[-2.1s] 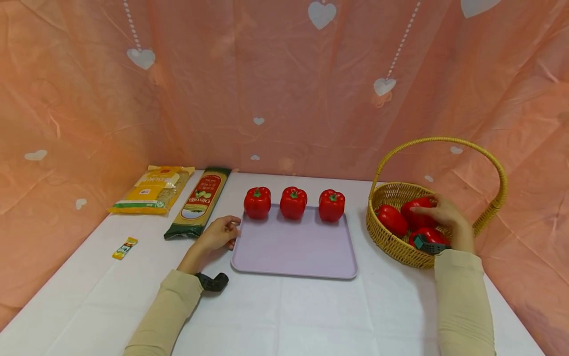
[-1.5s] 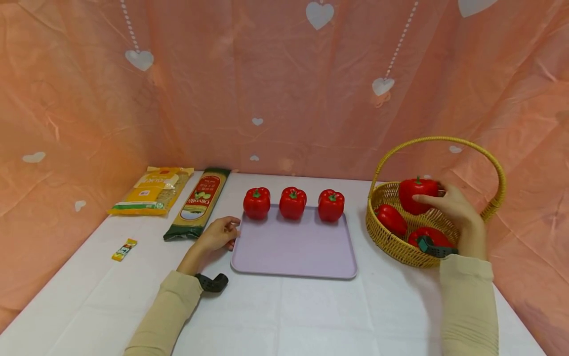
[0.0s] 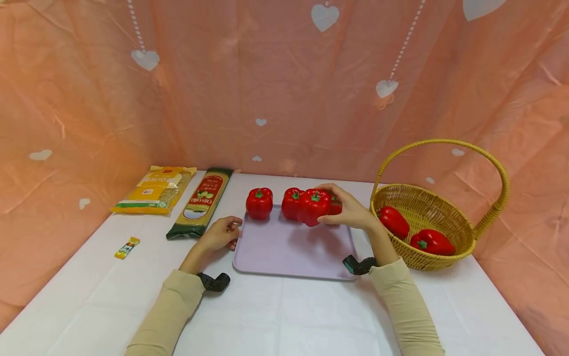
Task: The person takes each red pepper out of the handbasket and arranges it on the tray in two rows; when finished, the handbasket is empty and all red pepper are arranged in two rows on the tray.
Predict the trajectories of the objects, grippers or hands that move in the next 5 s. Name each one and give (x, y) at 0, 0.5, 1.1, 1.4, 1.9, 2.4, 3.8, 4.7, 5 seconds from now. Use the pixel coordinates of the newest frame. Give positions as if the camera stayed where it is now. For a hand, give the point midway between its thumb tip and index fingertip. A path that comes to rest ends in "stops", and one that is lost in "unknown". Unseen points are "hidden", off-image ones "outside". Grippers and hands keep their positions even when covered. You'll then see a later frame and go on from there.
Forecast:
red bell pepper: (314, 207) (287, 212) (267, 223) (262, 225) (257, 227) stops
right hand: (314, 204) (287, 210) (267, 219) (264, 221) (259, 222) (257, 222) (285, 205) (366, 182) (381, 182)

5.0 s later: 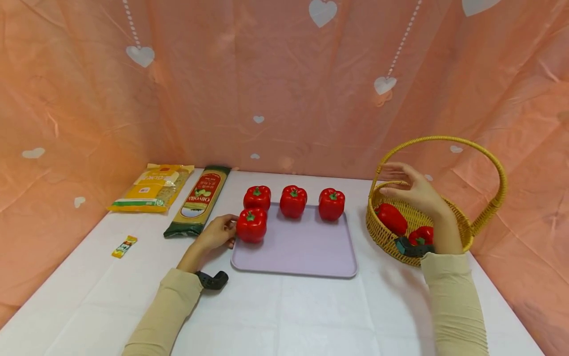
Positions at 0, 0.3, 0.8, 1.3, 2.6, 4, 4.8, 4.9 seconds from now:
red bell pepper: (391, 219) (391, 219) (391, 219) (391, 219) (392, 217) (362, 198) (324, 207) (318, 210)
right hand: (380, 179) (383, 188) (384, 195) (384, 204) (388, 206) (363, 194) (323, 203) (316, 205)

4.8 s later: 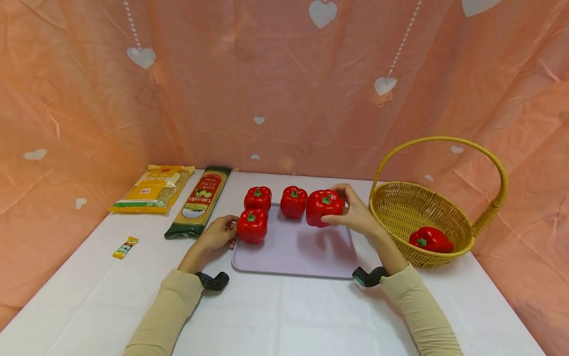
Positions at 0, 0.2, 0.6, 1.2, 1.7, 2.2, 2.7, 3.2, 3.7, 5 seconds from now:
red bell pepper: (325, 208) (318, 211) (304, 218) (296, 224) stops
right hand: (323, 203) (317, 206) (303, 213) (295, 219) (293, 221) (294, 220) (299, 217) (328, 204) (377, 194) (410, 200)

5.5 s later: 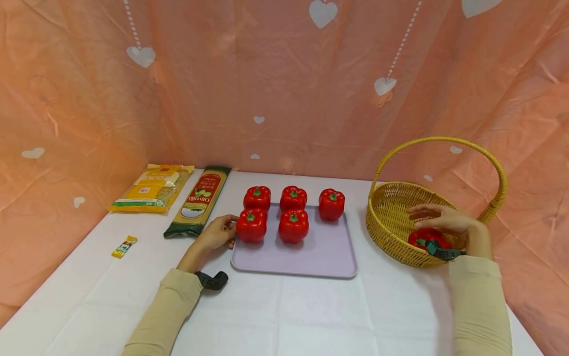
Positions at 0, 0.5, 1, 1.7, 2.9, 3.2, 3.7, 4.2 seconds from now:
red bell pepper: (429, 239) (424, 237) (422, 231) (412, 202) (359, 208) (349, 215) (339, 224) (337, 228)
right hand: (409, 220) (410, 235) (412, 225) (406, 194) (354, 201) (344, 208) (335, 218) (331, 221)

